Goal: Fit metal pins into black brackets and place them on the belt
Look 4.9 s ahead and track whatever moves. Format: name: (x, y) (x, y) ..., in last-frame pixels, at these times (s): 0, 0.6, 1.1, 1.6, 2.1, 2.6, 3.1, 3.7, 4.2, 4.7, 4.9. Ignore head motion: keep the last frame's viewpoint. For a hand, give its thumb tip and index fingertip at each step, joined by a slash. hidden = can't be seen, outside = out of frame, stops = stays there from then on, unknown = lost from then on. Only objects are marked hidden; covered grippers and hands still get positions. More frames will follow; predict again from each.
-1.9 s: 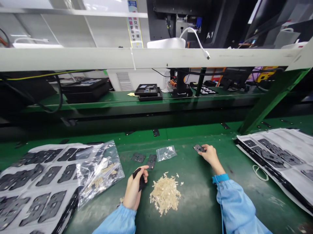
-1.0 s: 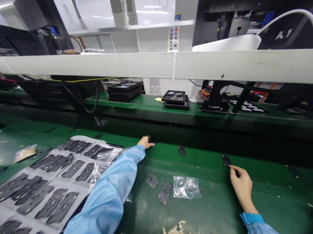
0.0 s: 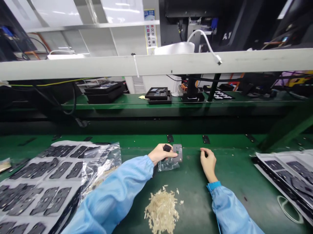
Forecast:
black bracket: (167, 148) (164, 154) (116, 197) (110, 213) (104, 216) (99, 219) (93, 222) (91, 225) (120, 208) (149, 186) (150, 187)
black bracket: (178, 153) (193, 163) stops
small metal pin strip: hidden hidden hidden hidden hidden hidden hidden (105, 219) (134, 201) (161, 185) (162, 185)
left hand: (179, 154)/(173, 152) (173, 157)/(171, 158) (126, 193)/(130, 192) (122, 211)/(119, 207) unknown
right hand: (203, 151)/(201, 150) (208, 161)/(204, 159) (175, 184)/(172, 182) (181, 179)/(179, 177) (183, 181)/(177, 178) (185, 185)/(180, 178) (176, 186)/(171, 183) (103, 223)/(106, 222) (136, 203)/(133, 205) (161, 187)/(162, 185) (162, 186)/(164, 185)

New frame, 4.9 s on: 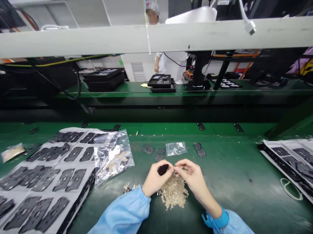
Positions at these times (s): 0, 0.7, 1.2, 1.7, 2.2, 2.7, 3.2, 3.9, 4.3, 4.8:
black bracket: (163, 169) (162, 173) (159, 170) (159, 169) (161, 172) (161, 172) (165, 177) (163, 179) (164, 179) (162, 174)
small metal pin strip: (174, 168) (172, 169) (172, 168) (171, 169) (172, 169) (170, 170) (182, 165) (173, 169) (173, 168) (174, 170)
left hand: (174, 169)/(175, 171) (169, 176)/(170, 178) (168, 171)/(169, 173) (168, 170)/(169, 170) (171, 171)/(172, 172) (167, 174)/(170, 176) (172, 178)/(169, 184) (172, 175)/(175, 174) (171, 173)/(176, 166) (173, 172)/(175, 176)
right hand: (176, 168)/(176, 167) (175, 174)/(170, 176) (177, 170)/(176, 174) (180, 176)/(172, 175) (175, 171)/(175, 174) (173, 172)/(172, 175) (184, 166)/(184, 169) (174, 171)/(174, 174) (177, 171)/(172, 168) (175, 173)/(176, 174)

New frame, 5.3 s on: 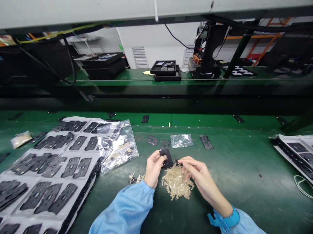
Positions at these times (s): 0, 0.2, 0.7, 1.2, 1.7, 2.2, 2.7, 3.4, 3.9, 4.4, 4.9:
black bracket: (166, 158) (167, 156) (169, 156) (169, 157) (170, 158) (171, 160) (172, 160) (173, 161) (169, 159) (171, 162) (174, 163)
left hand: (167, 156)/(166, 155) (168, 154)/(167, 151) (170, 155)/(168, 151) (170, 155)/(168, 151) (171, 156)/(169, 152) (173, 157)/(171, 153) (174, 158)/(172, 153) (174, 159)/(173, 154) (169, 157)/(164, 160) (171, 160)/(165, 165) (173, 163)/(168, 168)
right hand: (184, 163)/(179, 165) (182, 163)/(178, 170) (182, 163)/(180, 176) (182, 162)/(179, 171) (186, 161)/(179, 162) (183, 164)/(180, 165) (180, 164)/(181, 167) (181, 166)/(181, 168) (186, 158)/(186, 159) (181, 162)/(183, 163) (183, 161)/(184, 165)

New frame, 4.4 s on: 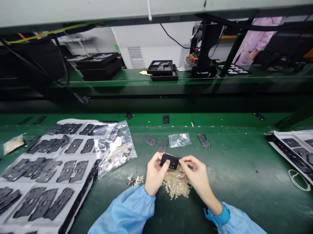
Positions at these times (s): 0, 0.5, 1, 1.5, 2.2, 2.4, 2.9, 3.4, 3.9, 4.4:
black bracket: (170, 161) (172, 163) (174, 161) (176, 168) (179, 167) (181, 166) (181, 165) (187, 150) (223, 117) (238, 120)
black bracket: (129, 116) (129, 116) (129, 116) (129, 116) (129, 116) (129, 116) (129, 116) (129, 116) (129, 116) (157, 103)
left hand: (169, 160)/(163, 165) (171, 163)/(166, 167) (170, 162)/(169, 161) (174, 163)/(173, 166) (175, 168)/(177, 169) (176, 168)/(177, 169) (175, 166)/(175, 169) (171, 159)/(170, 154) (144, 125)/(143, 127) (159, 109)/(156, 108)
right hand: (180, 161)/(181, 162) (182, 160)/(182, 164) (180, 163)/(178, 161) (178, 168)/(175, 171) (186, 169)/(177, 168) (188, 170)/(177, 166) (186, 171)/(176, 167) (195, 151)/(189, 150) (225, 123)/(221, 122) (224, 125)/(220, 122)

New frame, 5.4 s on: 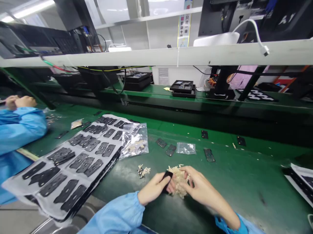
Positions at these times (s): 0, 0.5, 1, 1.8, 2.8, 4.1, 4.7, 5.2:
black bracket: (167, 178) (135, 159) (132, 157) (140, 156) (155, 157) (157, 161) (157, 158) (161, 161)
small metal pin strip: hidden hidden hidden (160, 168) (167, 165) (170, 167) (177, 163) (177, 165)
left hand: (173, 174)/(175, 178) (147, 165)/(145, 166) (149, 168)/(147, 169) (161, 168)/(159, 171) (167, 170)/(166, 174) (169, 172)/(171, 174) (167, 169)/(168, 173) (170, 172)/(172, 170)
right hand: (183, 179)/(180, 173) (189, 167)/(188, 168) (178, 164)/(178, 167) (161, 166)/(162, 165) (169, 168)/(168, 172) (173, 170)/(171, 173) (179, 164)/(179, 168) (178, 166)/(178, 169)

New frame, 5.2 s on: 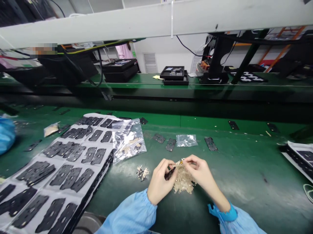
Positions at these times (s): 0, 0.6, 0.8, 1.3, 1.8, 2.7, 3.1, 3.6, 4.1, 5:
black bracket: (169, 173) (168, 170) (165, 164) (167, 164) (164, 158) (166, 160) (166, 161) (168, 163) (168, 163) (174, 163)
small metal pin strip: (181, 161) (178, 161) (181, 162) (180, 162) (172, 163) (172, 165) (172, 166) (175, 167) (175, 166) hidden
left hand: (175, 171)/(177, 168) (176, 165)/(180, 163) (176, 163)/(178, 164) (175, 163)/(176, 164) (165, 156)/(165, 154) (166, 157)/(167, 156) (167, 158)/(167, 156) (170, 160)/(170, 158) stops
right hand: (183, 162)/(183, 165) (181, 164)/(178, 164) (183, 162)/(182, 164) (181, 164)/(182, 166) (178, 165)/(175, 174) (178, 164)/(173, 169) (179, 166)/(174, 166) (177, 167)/(176, 170) (176, 167)/(177, 171) (179, 164)/(178, 164)

